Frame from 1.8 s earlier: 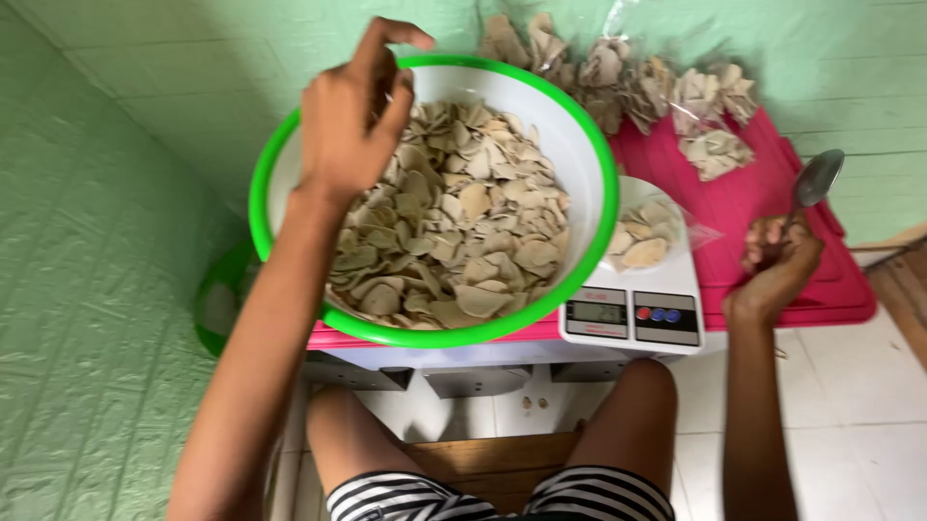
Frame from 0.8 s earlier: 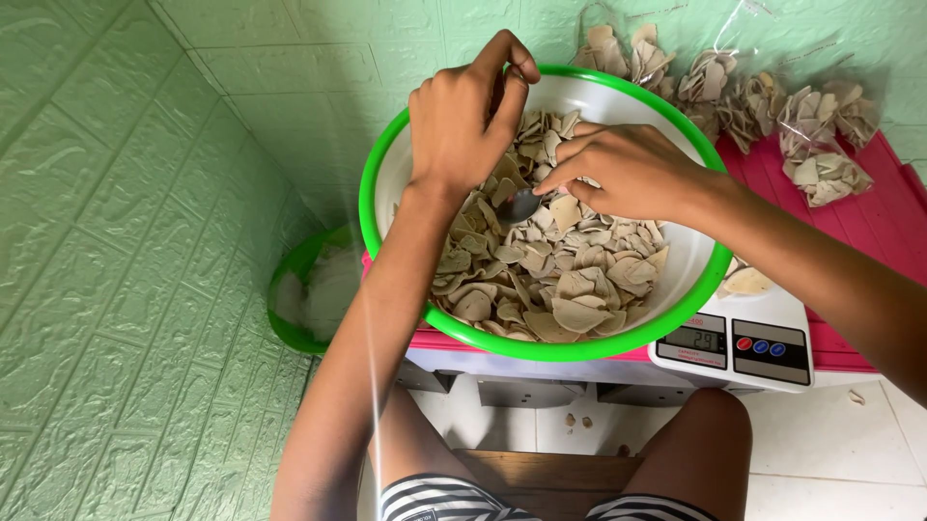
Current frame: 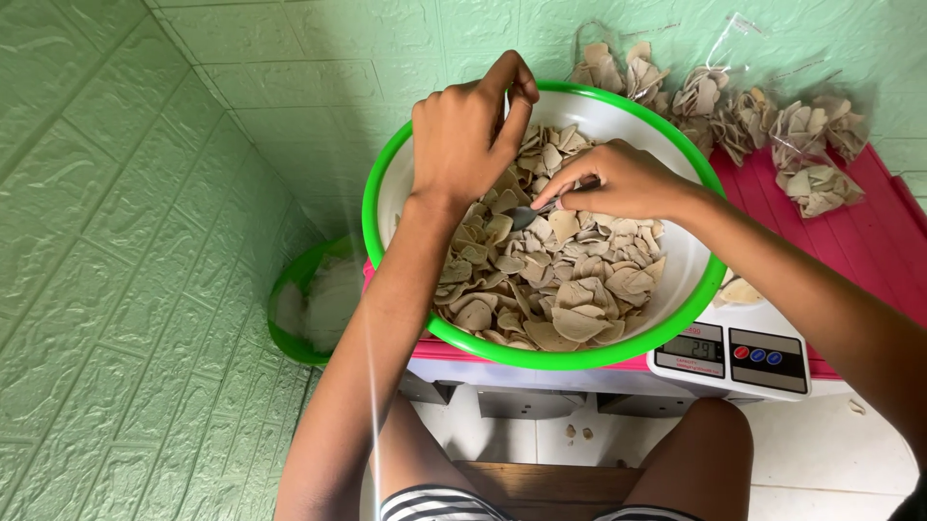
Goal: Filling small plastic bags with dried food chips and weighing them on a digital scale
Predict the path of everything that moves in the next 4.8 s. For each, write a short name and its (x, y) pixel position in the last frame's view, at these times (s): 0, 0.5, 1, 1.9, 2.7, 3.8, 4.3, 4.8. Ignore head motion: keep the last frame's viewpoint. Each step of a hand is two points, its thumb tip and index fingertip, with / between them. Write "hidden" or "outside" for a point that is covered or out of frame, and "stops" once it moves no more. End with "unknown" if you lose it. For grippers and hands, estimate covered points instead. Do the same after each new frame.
metal spoon: (539, 210) (674, 175) (893, 245) (858, 233) (829, 224) hidden (907, 150) (864, 154)
small clear bag of chips: (739, 289) (739, 289) (739, 289) (739, 289) (771, 263) hidden (899, 125) (883, 135)
left hand: (513, 94)/(521, 95) (518, 85)/(531, 95) (526, 90)/(543, 105) (527, 95)/(540, 111) (523, 98)/(538, 113) (521, 104)/(537, 114) (526, 108)/(540, 122) (529, 107)/(542, 123)
right hand: (563, 202)/(532, 205) (713, 184)/(680, 176) outside/(890, 232) (901, 231)/(869, 225) (808, 246)/(839, 271) unknown

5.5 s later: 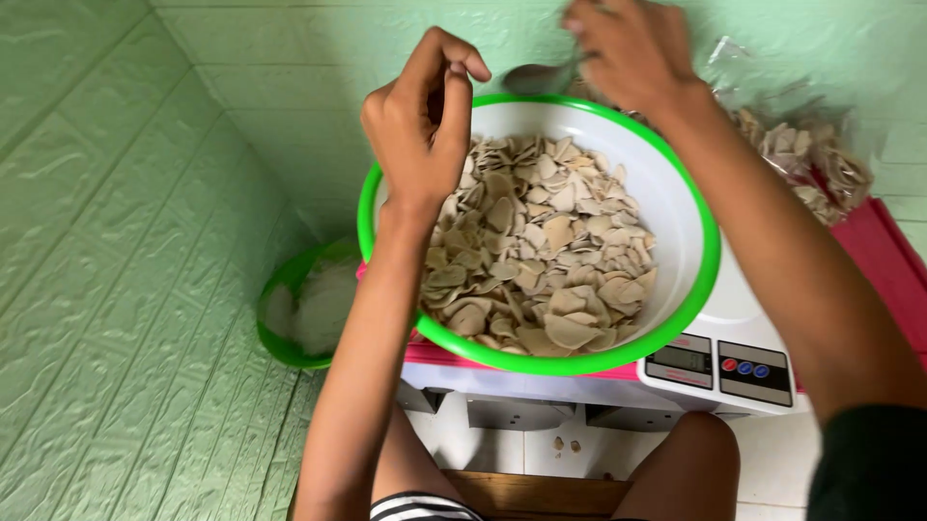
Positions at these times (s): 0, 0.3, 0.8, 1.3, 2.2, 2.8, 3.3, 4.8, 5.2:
metal spoon: (562, 71) (485, 95) (374, 131) (375, 128) (371, 131) (406, 144) (564, 126) (599, 120) (607, 97)
small clear plastic bag: hidden hidden hidden hidden (270, 238) (279, 116) (515, 73) (577, 112) (562, 85)
left hand: (451, 74)/(481, 91) (297, 128)/(328, 133) (339, 316)/(296, 313) (300, 304)/(308, 304) (263, 244)/(230, 220) (289, 142)/(258, 112) (508, 103)/(487, 55) (593, 51)/(559, 48) (535, 42)/(566, 28)
right hand: (604, 45)/(574, 32) (357, 94)/(370, 96) (393, 120)/(387, 145) (392, 122)/(384, 146) (395, 116)/(386, 134) (436, 147)/(423, 139) (595, 162)/(585, 137) (627, 170)/(616, 116) (668, 176)/(650, 161)

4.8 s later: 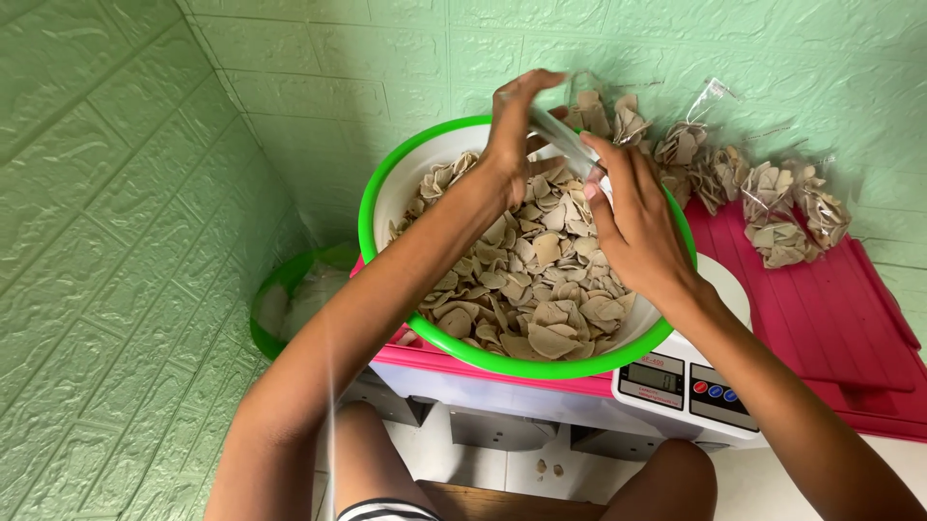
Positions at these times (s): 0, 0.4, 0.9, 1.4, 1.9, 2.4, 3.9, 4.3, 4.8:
metal spoon: (571, 142) (579, 122) (556, 160) (574, 158) (552, 194) (538, 234) (638, 236) (593, 282) (560, 302)
small clear plastic bag: (553, 133) (542, 109) (535, 127) (453, 91) (471, 93) (477, 99) (461, 96) stops
left hand: (564, 79)/(542, 76) (517, 68)/(549, 58) (501, 69)/(538, 56) (376, 62)/(407, 35) (391, 64)/(430, 48) (397, 62)/(437, 49) (386, 86)/(424, 79) stops
right hand: (595, 189)/(586, 139) (632, 197)/(615, 182) (592, 208)/(589, 201) (612, 187)/(595, 175) (578, 192)/(561, 194) (527, 253)/(523, 254) (656, 215)/(649, 229) (595, 299)/(597, 314) (545, 321)/(549, 326)

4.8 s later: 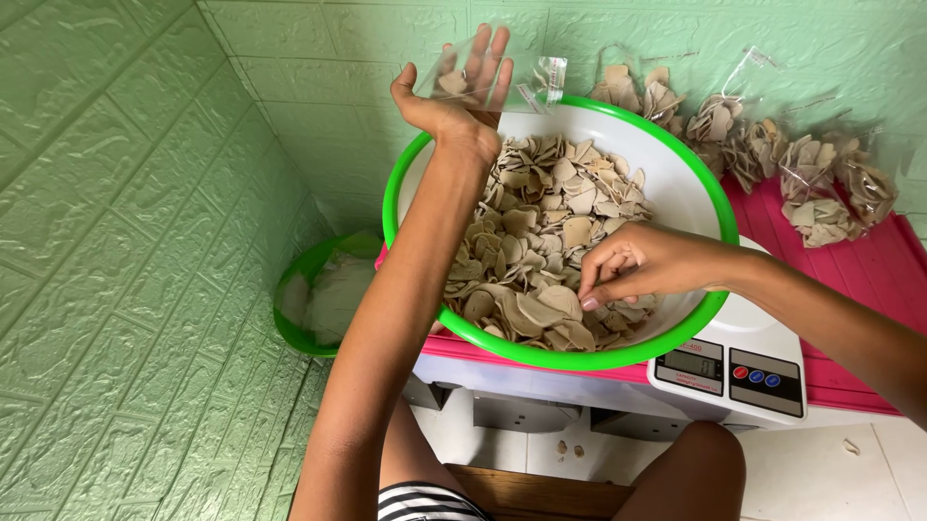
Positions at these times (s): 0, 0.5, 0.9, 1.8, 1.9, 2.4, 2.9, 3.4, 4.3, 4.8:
metal spoon: (600, 289) (582, 269) (650, 116) (568, 255) (568, 256) (553, 275) (566, 281) (610, 220) (622, 64) (562, 249)
small clear plastic bag: (490, 82) (489, 85) (493, 83) (465, 75) (468, 75) (478, 81) (485, 82) (487, 87) (483, 83) (491, 88)
left hand: (411, 67)/(452, 60) (411, 65)/(450, 58) (415, 66)/(455, 56) (395, 89)/(424, 88) (399, 87)/(427, 87) (407, 82)/(432, 75) (413, 79)/(446, 72) (414, 79)/(452, 60) (419, 86)/(465, 69) (430, 78)/(487, 59)
right hand: (585, 309)/(588, 314) (605, 272)/(596, 271) (695, 110)/(687, 114) (588, 252)/(581, 256) (572, 259)/(571, 262) (557, 285)/(552, 290) (564, 283)/(562, 281) (619, 223)/(618, 221) (640, 74)/(638, 70) (568, 245)/(561, 254)

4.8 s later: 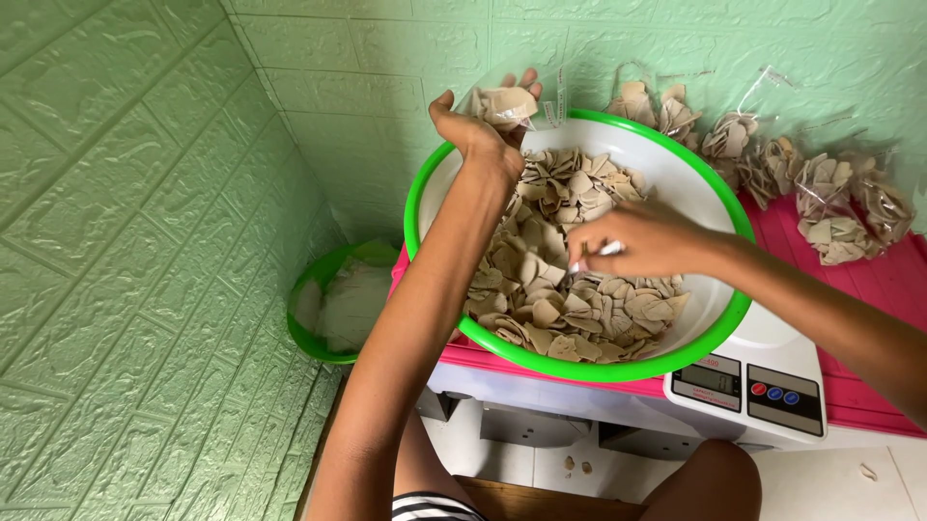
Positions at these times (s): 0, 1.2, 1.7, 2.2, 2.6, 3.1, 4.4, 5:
metal spoon: (579, 260) (666, 133) (602, 96) (581, 55) (617, 33) (721, 29) (707, 39) (602, 121)
small clear plastic bag: (511, 103) (516, 109) (525, 101) (523, 110) (550, 98) (609, 114) (619, 100) (576, 45)
left hand: (453, 92)/(508, 75) (460, 98)/(491, 91) (462, 99)/(484, 99) (465, 98)/(507, 81) (512, 76)/(530, 82) (616, 159)/(602, 111) (627, 131)/(616, 99) (590, 43)/(570, 28)
right hand: (585, 256)/(578, 266) (698, 131)/(680, 136) (625, 101)/(604, 87) (613, 65)/(604, 70) (573, 111)/(597, 113) (652, 87)/(669, 85) (645, 80)/(671, 89) (626, 138)/(595, 135)

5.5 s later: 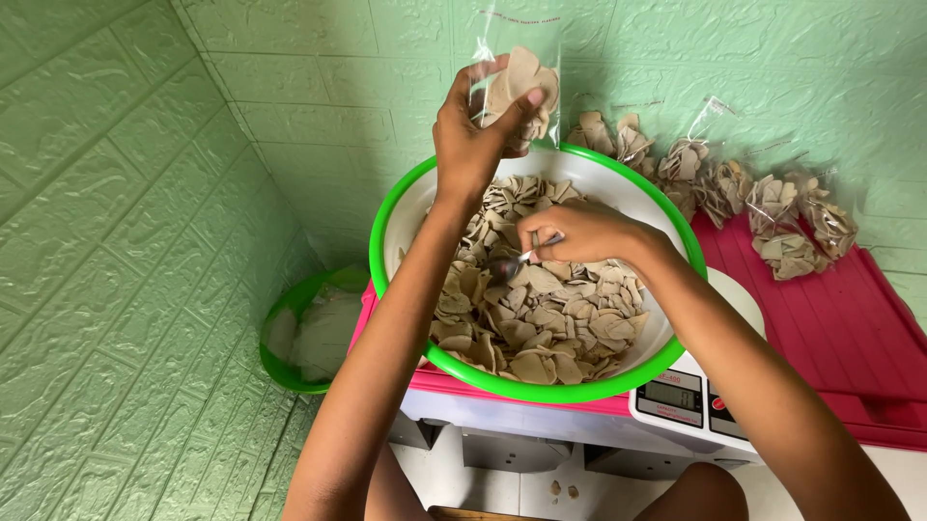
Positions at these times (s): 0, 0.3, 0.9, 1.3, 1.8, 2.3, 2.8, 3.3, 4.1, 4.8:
metal spoon: (523, 259) (522, 299) (525, 254) (505, 284) (501, 264) (637, 100) (586, 91) (754, 110) (781, 299) (803, 305)
small clear plastic bag: (520, 87) (520, 97) (516, 98) (518, 100) (513, 103) (539, 140) (565, 137) (703, 158) (717, 312) (717, 312)
left hand: (539, 94)/(507, 64) (547, 116)/(506, 74) (543, 129)/(494, 87) (545, 134)/(499, 86) (534, 136)/(498, 83) (550, 167)/(527, 115) (579, 164)/(550, 84) (608, 208)/(595, 102) (565, 188)/(591, 114) (563, 174)/(583, 124)
right hand: (537, 261)/(533, 264) (539, 294)/(534, 298) (541, 247)/(534, 254) (510, 285)/(516, 285) (514, 264)/(515, 266) (665, 102)/(656, 102) (587, 122)/(599, 94) (735, 149)/(746, 145) (815, 295)/(804, 301) (847, 332)/(813, 307)

